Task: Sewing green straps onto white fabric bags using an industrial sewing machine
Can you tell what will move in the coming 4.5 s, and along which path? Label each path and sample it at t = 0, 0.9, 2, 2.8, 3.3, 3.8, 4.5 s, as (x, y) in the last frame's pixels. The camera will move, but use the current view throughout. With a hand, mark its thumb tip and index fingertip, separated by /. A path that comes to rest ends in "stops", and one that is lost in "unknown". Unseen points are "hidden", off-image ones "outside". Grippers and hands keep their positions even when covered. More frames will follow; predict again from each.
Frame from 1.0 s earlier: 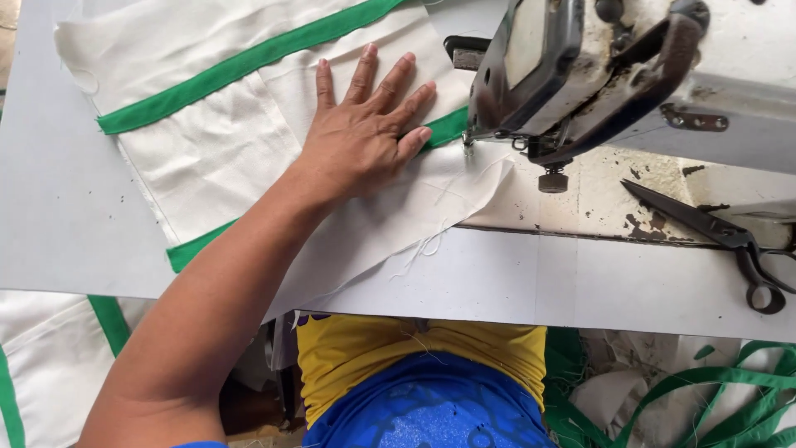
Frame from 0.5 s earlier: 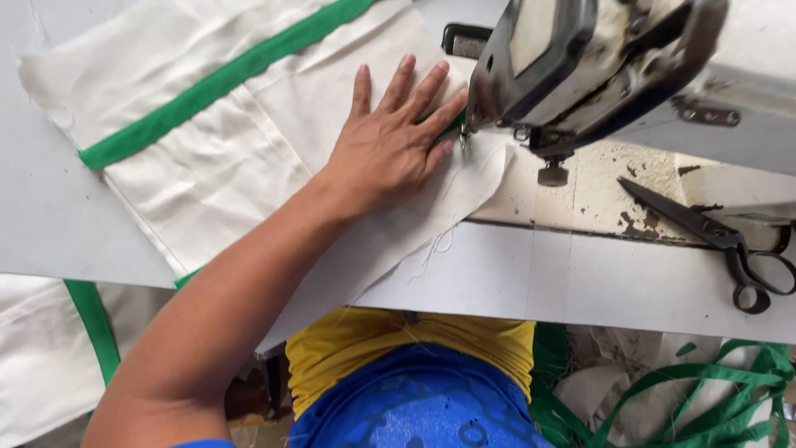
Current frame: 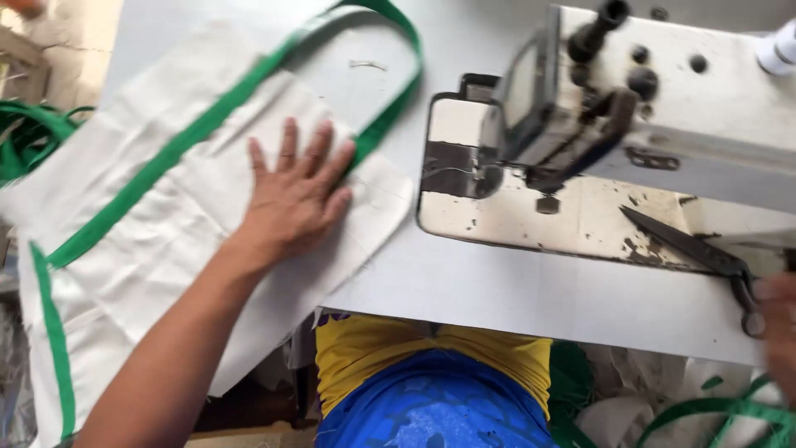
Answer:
white fabric bag panel with green strap: (230, 199) (192, 221) (166, 213) (236, 192) (228, 184) (146, 213) (60, 328)
black tailor scissors: (709, 255) (384, 306) (435, 269) (447, 301) (454, 323) (454, 323) hidden
left hand: (352, 189)/(352, 139) (368, 178)/(363, 177) (287, 200)/(280, 189) (231, 93)/(226, 40) (104, 275)/(73, 249) (16, 262)/(40, 257) (29, 409)/(28, 409)
right hand: (759, 334)/(761, 287) (388, 276)/(396, 292) (402, 273)/(438, 269) unknown

